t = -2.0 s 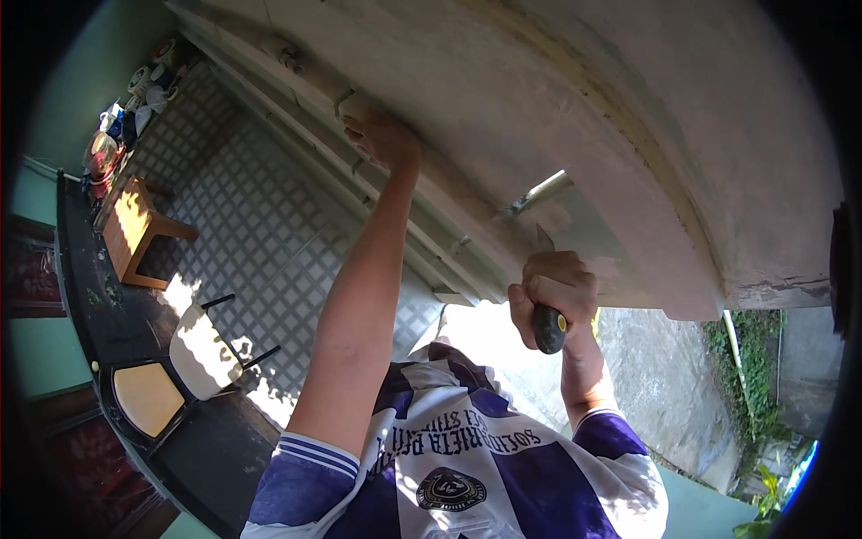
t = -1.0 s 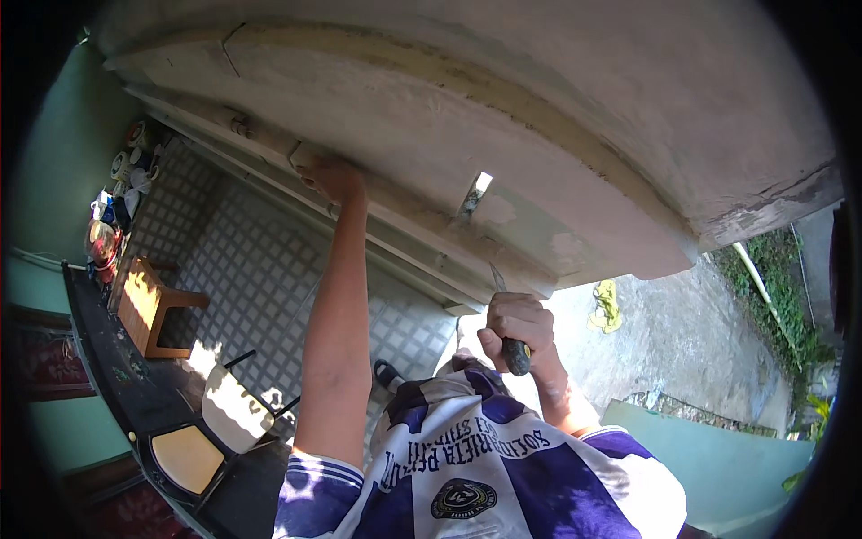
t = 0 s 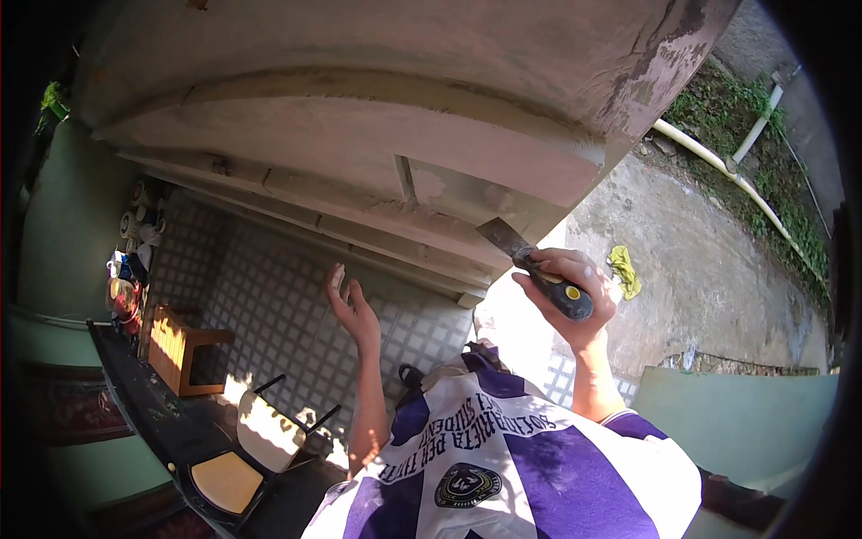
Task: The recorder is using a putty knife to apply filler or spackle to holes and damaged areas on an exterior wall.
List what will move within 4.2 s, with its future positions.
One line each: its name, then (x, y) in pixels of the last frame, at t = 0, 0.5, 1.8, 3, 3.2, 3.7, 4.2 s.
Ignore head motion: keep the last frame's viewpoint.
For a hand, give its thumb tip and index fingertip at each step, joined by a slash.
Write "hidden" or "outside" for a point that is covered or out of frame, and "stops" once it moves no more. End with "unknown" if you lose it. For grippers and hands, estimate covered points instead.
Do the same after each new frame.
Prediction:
putty knife with black and yellow handle: (536, 267) (487, 267) (452, 186) (452, 212) (466, 220) (454, 215) (438, 209)
left hand: (352, 283)/(340, 269) (383, 290)/(370, 273) (324, 172)/(307, 200) stops
right hand: (521, 281)/(543, 268) (488, 286)/(497, 264) (424, 166)/(437, 172) (439, 184)/(441, 195) (441, 186)/(443, 197) (436, 190)/(442, 203) (428, 184)/(430, 198)

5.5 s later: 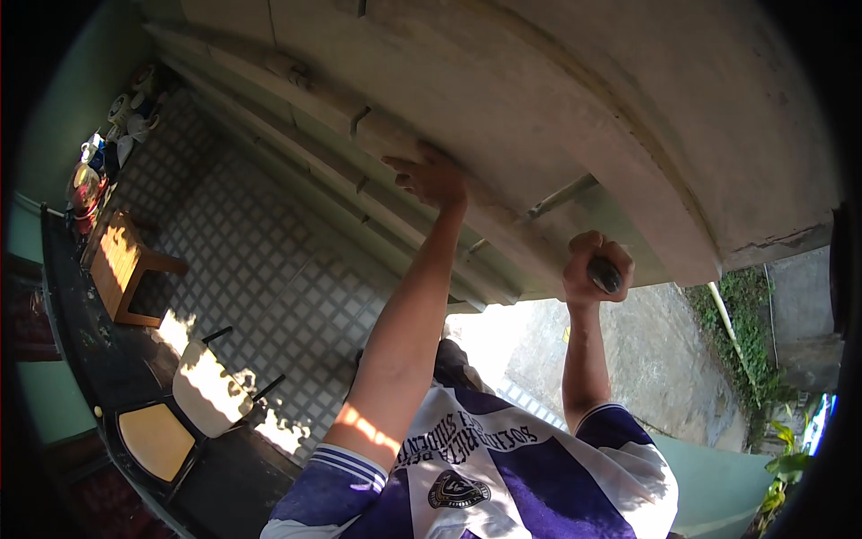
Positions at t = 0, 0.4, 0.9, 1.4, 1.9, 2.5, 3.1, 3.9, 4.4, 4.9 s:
putty knife with black and yellow handle: (599, 265) (600, 270) (584, 244) (589, 263) (581, 258) (582, 247) (575, 236) (568, 235) (563, 241) (567, 245)
right hand: (581, 222)/(586, 235) (588, 231)/(594, 246) (578, 223)/(585, 236) (574, 223)/(581, 235) (574, 225)/(580, 240) (576, 221)/(582, 235) (573, 219)/(578, 234) (562, 218)/(568, 230) (554, 225)/(562, 236) (565, 226)/(570, 243)

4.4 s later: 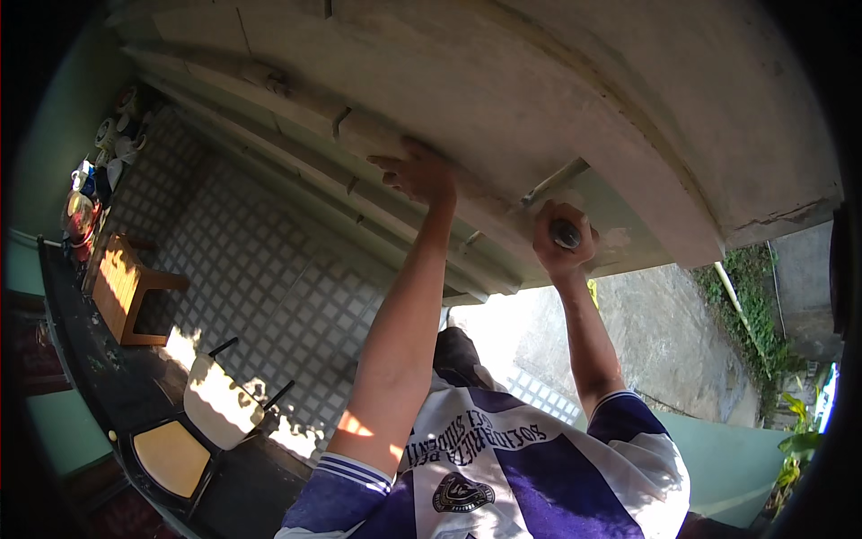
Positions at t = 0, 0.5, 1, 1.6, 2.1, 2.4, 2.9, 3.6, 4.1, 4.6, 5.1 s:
putty knife with black and yellow handle: (559, 228) (563, 232) (614, 312) (557, 309) (507, 237) (533, 189) (524, 200) (517, 210) (513, 199) (527, 196) (522, 194)
left hand: (403, 142)/(365, 164) (401, 142)/(365, 165) (390, 141)/(357, 161) (552, 314)/(568, 276) (500, 185)/(485, 199) (541, 158)/(520, 168) (527, 168)/(499, 173) (510, 171)/(495, 194) (514, 158)/(502, 181) (540, 158)/(526, 181) (535, 154)/(522, 181)
right hand: (548, 212)/(557, 223) (559, 213)/(566, 229) (610, 330)/(606, 316) (552, 327)/(561, 299) (567, 303)/(575, 288) (582, 303)/(582, 298) (582, 301)/(579, 301) (582, 292)/(576, 295) (571, 289)/(564, 292) (558, 303)/(552, 303) (568, 317)/(562, 318)

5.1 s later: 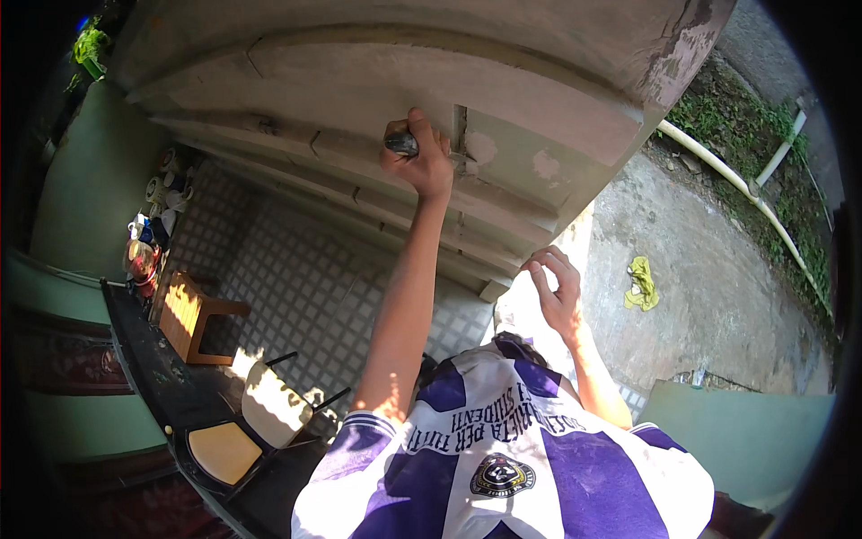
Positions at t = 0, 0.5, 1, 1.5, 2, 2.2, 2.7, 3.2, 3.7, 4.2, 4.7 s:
putty knife with black and yellow handle: (422, 148) (425, 162) (417, 167) (415, 156) (421, 165) (424, 163) (417, 158) (422, 158) (413, 148) (425, 160) (423, 161)
left hand: (416, 112)/(421, 138) (418, 126)/(422, 152) (407, 127)/(412, 154) (399, 125)/(403, 151) (406, 132)/(409, 158) (413, 129)/(412, 156) (408, 123)/(410, 147) (408, 124)/(415, 151) (404, 130)/(411, 145) (424, 134)/(415, 162) (423, 139)/(416, 168)
right hand: (535, 266)/(532, 269) (542, 264)/(539, 267) (542, 259)/(538, 262) (541, 258)/(538, 260) (511, 279)/(514, 276) (552, 251)/(563, 243) (613, 162)/(643, 139) (615, 164)/(641, 144) (619, 163)/(640, 144) (619, 167)/(638, 150) (619, 171)/(635, 154)

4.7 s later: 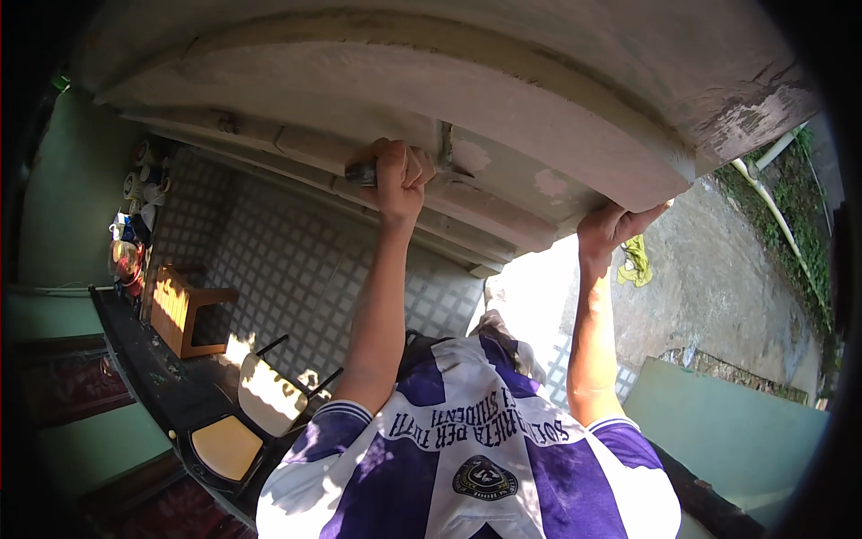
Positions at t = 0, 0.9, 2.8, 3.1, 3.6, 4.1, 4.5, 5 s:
putty knife with black and yellow handle: (399, 172) (390, 181) (399, 185) (409, 179) (409, 181) (384, 185) (393, 188) (417, 177)
left hand: (397, 146)/(391, 179) (388, 164)/(381, 184) (397, 159)/(394, 180) (407, 161)/(399, 187) (407, 161)/(394, 178) (381, 166)/(376, 194) (387, 173)/(384, 199) (421, 158)/(409, 178)
right hand: (634, 190)/(655, 171) (631, 185)/(655, 166) (617, 182)/(659, 165) stops

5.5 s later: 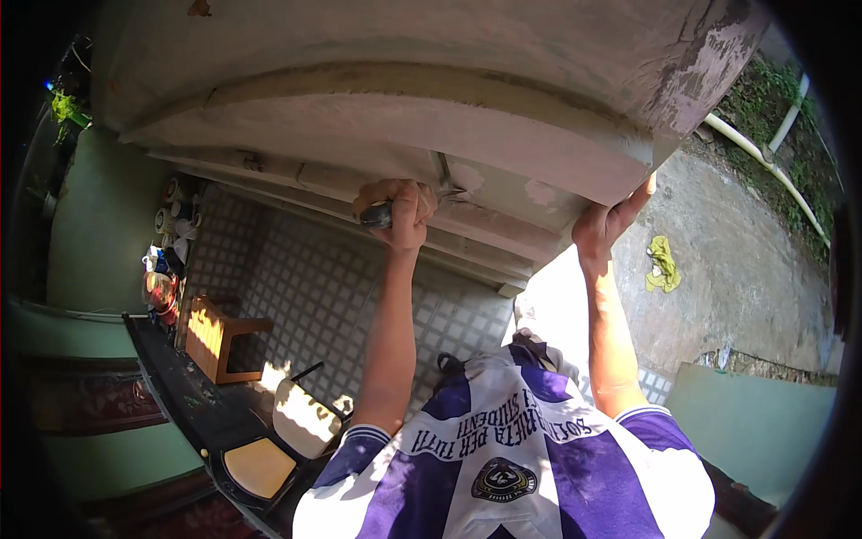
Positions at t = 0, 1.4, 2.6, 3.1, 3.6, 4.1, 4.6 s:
putty knife with black and yellow handle: (408, 206) (415, 204) (404, 206) (408, 211) (420, 208) (415, 207) (434, 201)
left hand: (397, 187)/(395, 211) (409, 186)/(403, 205) (394, 189)/(392, 212) (401, 196)/(397, 213) (420, 199)/(412, 215) (422, 188)/(419, 209) (444, 186)/(433, 206)

